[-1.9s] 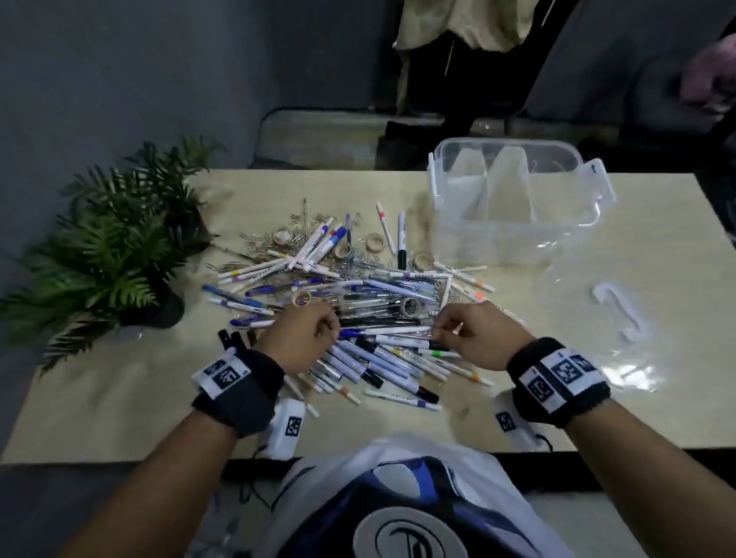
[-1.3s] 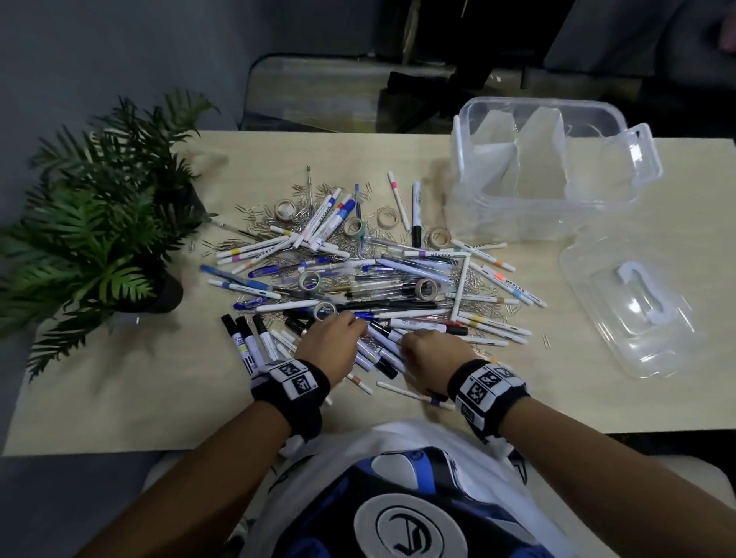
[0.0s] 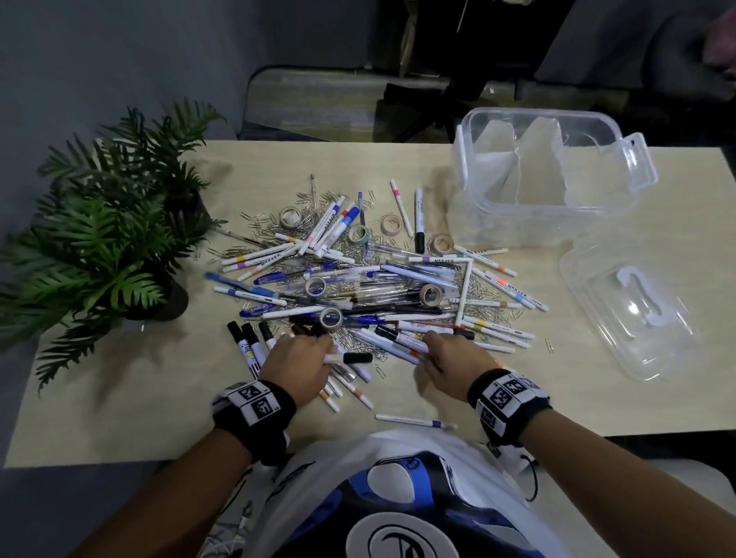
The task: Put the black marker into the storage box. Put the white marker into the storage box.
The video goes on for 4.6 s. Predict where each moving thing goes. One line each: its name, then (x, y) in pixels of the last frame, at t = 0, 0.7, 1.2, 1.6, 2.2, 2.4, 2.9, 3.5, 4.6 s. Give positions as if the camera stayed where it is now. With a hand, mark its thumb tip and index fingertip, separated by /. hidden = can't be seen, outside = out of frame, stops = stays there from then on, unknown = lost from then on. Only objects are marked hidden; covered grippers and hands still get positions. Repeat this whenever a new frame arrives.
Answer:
black-capped marker and lavender pen: (347, 359) (361, 358) (370, 358) (393, 300) (542, 152) (564, 151) (547, 200) stops
black-capped marker and lavender pen: (405, 341) (396, 340) (418, 323) (458, 266) (628, 172) (606, 166) (549, 197) stops
bunch of thin white markers: hidden hidden hidden hidden hidden hidden hidden (487, 336) (466, 353)
bunch of white markers with green and yellow bands: (495, 338) (495, 338) (495, 338) (495, 338) (495, 338) (495, 338) (495, 338) (495, 338) (479, 338)
left hand: (323, 356)/(329, 349) (328, 349)/(353, 341) (346, 353)/(355, 346) (380, 301)/(393, 282) (588, 164)/(591, 147) (619, 159)/(619, 154) (614, 144)/(596, 126) (477, 249)/(486, 250) (428, 369)/(437, 365)
right hand: (424, 356)/(431, 352) (409, 350)/(422, 346) (422, 337)/(431, 326) (469, 280)/(469, 262) (659, 170)/(652, 160) (639, 160)/(633, 156) (627, 141)/(626, 131) (545, 274)/(536, 274) (506, 349)/(501, 341)

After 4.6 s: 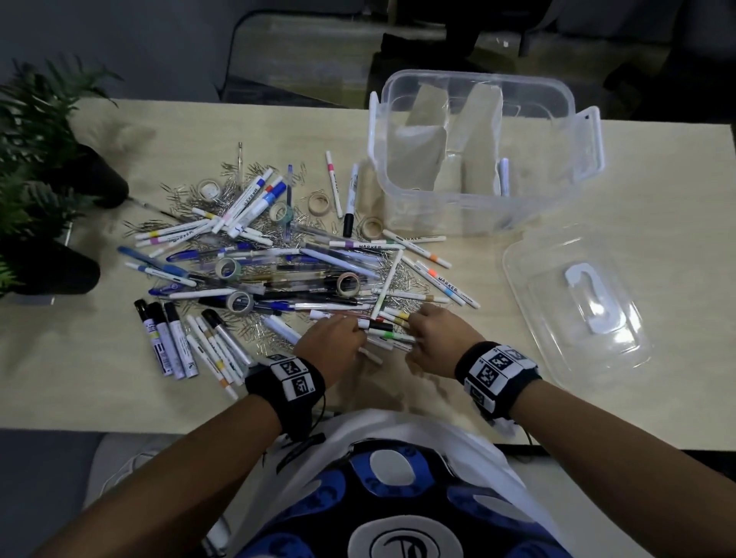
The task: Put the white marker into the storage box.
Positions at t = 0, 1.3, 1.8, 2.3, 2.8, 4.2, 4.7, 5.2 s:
bunch of thin white markers: (368, 351) (384, 345) (413, 340) (424, 334) (429, 334) (534, 123) (510, 174) (510, 174)
bunch of white markers with green and yellow bands: (393, 334) (424, 326) (435, 312) (433, 319) (450, 311) (558, 134) (505, 177) (505, 177)
left hand: (337, 362)/(347, 358) (351, 358)/(368, 349) (402, 345)/(400, 327) (401, 322)/(408, 319) (397, 320)/(411, 315) (526, 141)/(526, 125) (523, 130)/(512, 116) (475, 189)/(484, 193)
right hand: (419, 348)/(418, 338) (443, 343)/(445, 333) (448, 324)/(448, 318) (445, 330)/(444, 323) (456, 340)/(465, 328) (563, 157)/(548, 141) (545, 139)/(551, 140) (526, 219)/(515, 215)

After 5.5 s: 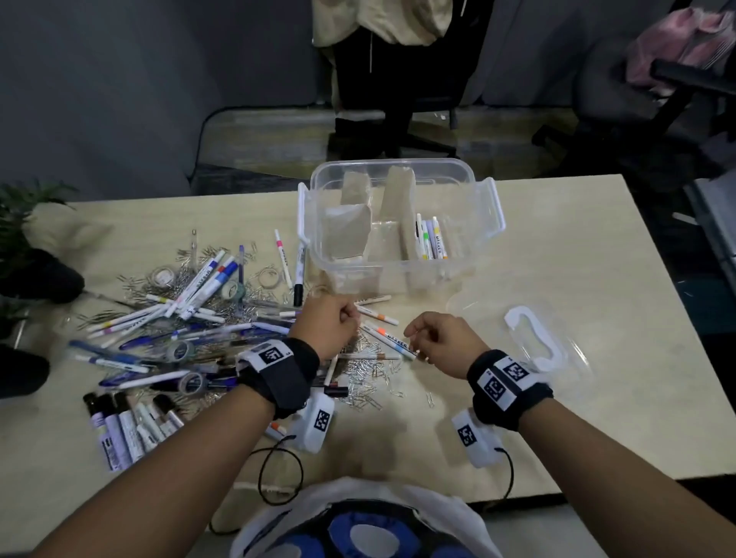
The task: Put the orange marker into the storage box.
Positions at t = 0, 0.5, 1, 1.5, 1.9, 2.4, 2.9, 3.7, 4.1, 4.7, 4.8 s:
bunch of white markers with purple and tan bands: (312, 313) (312, 313) (312, 313) (358, 338) (364, 345) (360, 352) (329, 326) (328, 319) (337, 316) (401, 229) (409, 221)
bunch of white markers with orange and light blue bands: (389, 339) (389, 339) (381, 335) (386, 334) (384, 334) (374, 333) (376, 321) (370, 319) (393, 300) (476, 225) (476, 219)
left hand: (351, 320)/(357, 325) (344, 340)/(343, 332) (343, 342)/(340, 334) (352, 345)/(352, 340) (349, 353)/(356, 343) (344, 360)/(351, 343) (320, 329)/(309, 313) (296, 325)/(307, 306) (321, 322)/(318, 317) (413, 228)/(419, 226) (426, 229)/(430, 224)
right hand: (420, 338)/(409, 339) (398, 343)/(393, 339) (411, 354)/(404, 342) (410, 350)/(409, 335) (398, 347)/(395, 336) (387, 342)/(384, 332) (384, 328)/(386, 325) (374, 333)/(384, 320) (389, 317)/(397, 323) (452, 228)/(450, 211) (452, 225)/(449, 212)

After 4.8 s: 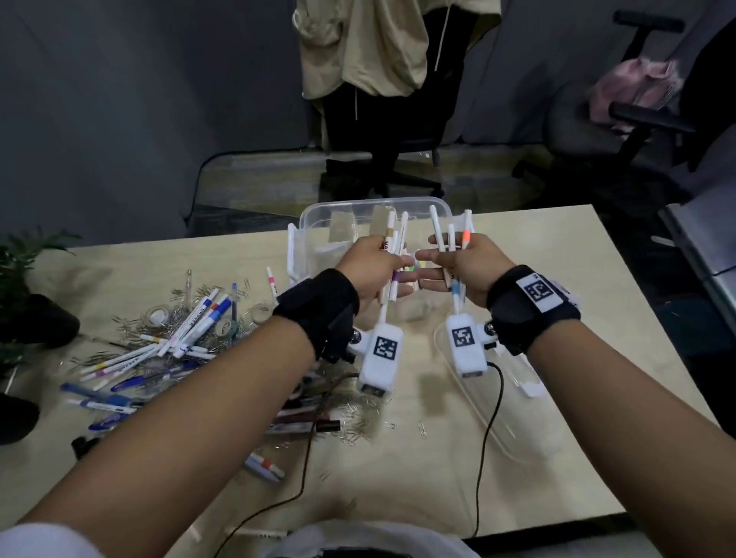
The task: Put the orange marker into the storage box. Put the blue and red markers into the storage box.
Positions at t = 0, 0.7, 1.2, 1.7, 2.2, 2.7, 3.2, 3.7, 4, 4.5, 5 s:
bunch of white markers with purple and tan bands: (392, 255) (414, 274) hidden hidden hidden hidden hidden hidden hidden hidden hidden
bunch of white markers with orange and light blue bands: (455, 251) (422, 272) (422, 272) (422, 272) (422, 272) hidden hidden hidden hidden hidden hidden
bunch of blue and red markers: (198, 321) (198, 321) (198, 321) (198, 321) (200, 314) (209, 313) (210, 313) (210, 320) (203, 314) (206, 312) (212, 314)
bunch of white markers in pink, green and black: (283, 301) (283, 301) (283, 301) (283, 301) (283, 301) (283, 301) (287, 319) (286, 296) (292, 298) (275, 300) (270, 292)
left hand: (407, 263)/(411, 258) (411, 236)/(401, 222) (370, 241)/(372, 246) (219, 352)/(233, 353) (169, 319)/(179, 319) (183, 325)/(188, 320) (187, 317)/(187, 315) (187, 324)/(183, 330) (182, 313)/(177, 313) (186, 302)/(184, 298) (200, 312)/(188, 317)
right hand: (431, 258)/(428, 246) (432, 224)/(433, 244) (398, 267)/(389, 268) (333, 346)/(329, 346) (341, 348)/(343, 342) (338, 345)/(346, 339) (284, 338)/(292, 333) (277, 313)/(285, 303) (287, 322)/(299, 304) (274, 315)/(288, 314) (259, 300)/(280, 302)

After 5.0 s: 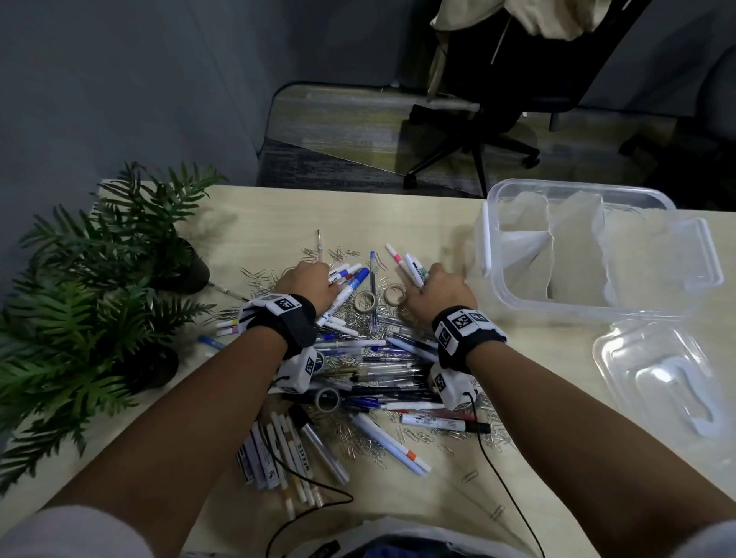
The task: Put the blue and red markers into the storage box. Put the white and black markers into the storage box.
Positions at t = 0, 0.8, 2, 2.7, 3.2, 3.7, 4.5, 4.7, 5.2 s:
bunch of blue and red markers: (346, 283) (347, 273) (526, 223) (651, 228) (642, 215) (645, 280) hidden hidden hidden
bunch of white markers in pink, green and black: (408, 268) (416, 265) (584, 233) (676, 235) (681, 242) (643, 290) hidden hidden hidden
light blue pen: (386, 445) (386, 445) (386, 445) (386, 445) (386, 445) (386, 445) (386, 445) (386, 445) (400, 440)
left hand: (337, 280)/(321, 283) (344, 287)/(328, 280) (543, 213)/(535, 219) (661, 253)/(641, 247) (643, 241)/(621, 240) (650, 235)/(661, 234) (376, 398)/(381, 403) (373, 424)/(382, 426) (379, 432)/(387, 429)
right hand: (408, 279)/(429, 284) (423, 285)/(433, 282) (580, 240)/(573, 229) (664, 247)/(659, 231) (659, 243)/(653, 249) (684, 246)/(669, 238) (456, 391)/(441, 396) (437, 416)/(430, 421) (423, 441)/(424, 441)

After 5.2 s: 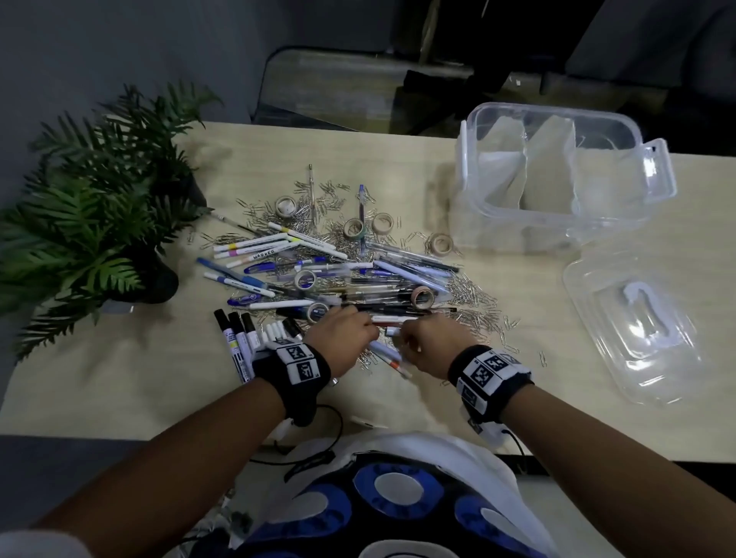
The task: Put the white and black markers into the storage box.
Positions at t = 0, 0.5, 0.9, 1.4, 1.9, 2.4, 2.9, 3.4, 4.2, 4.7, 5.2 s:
bunch of thick black-capped markers: (238, 342) (238, 342) (238, 342) (238, 342) (230, 328) (220, 344) (219, 343) (214, 347) (251, 338) (258, 310) (505, 178)
bunch of thin white markers with orange bands: hidden (278, 369) (278, 369) (278, 369) (278, 369) (266, 359) (252, 364) (247, 358) (271, 351) (322, 309) (598, 152)
light blue pen: (385, 351) (317, 333) (300, 329) (293, 315) (293, 315) (293, 315) (293, 315) (293, 315) (293, 315) hidden hidden
left hand: (365, 340)/(373, 339) (287, 339)/(292, 337) (267, 335)/(285, 322) (272, 349)/(256, 349) (266, 342)/(248, 332) (211, 344)/(207, 354) (228, 347)/(212, 360) (222, 352)/(211, 366) (271, 355)/(253, 357) (275, 316)/(269, 338) (517, 177)/(521, 182)
right hand: (404, 344)/(406, 347) (382, 352)/(390, 360) (380, 355)/(386, 358) (360, 359)/(371, 350) (300, 360)/(312, 358) (295, 355)/(307, 357) (284, 367)/(300, 367) (275, 354)/(290, 353) (300, 367)/(316, 366) (331, 327)/(344, 334) (556, 174)/(536, 183)

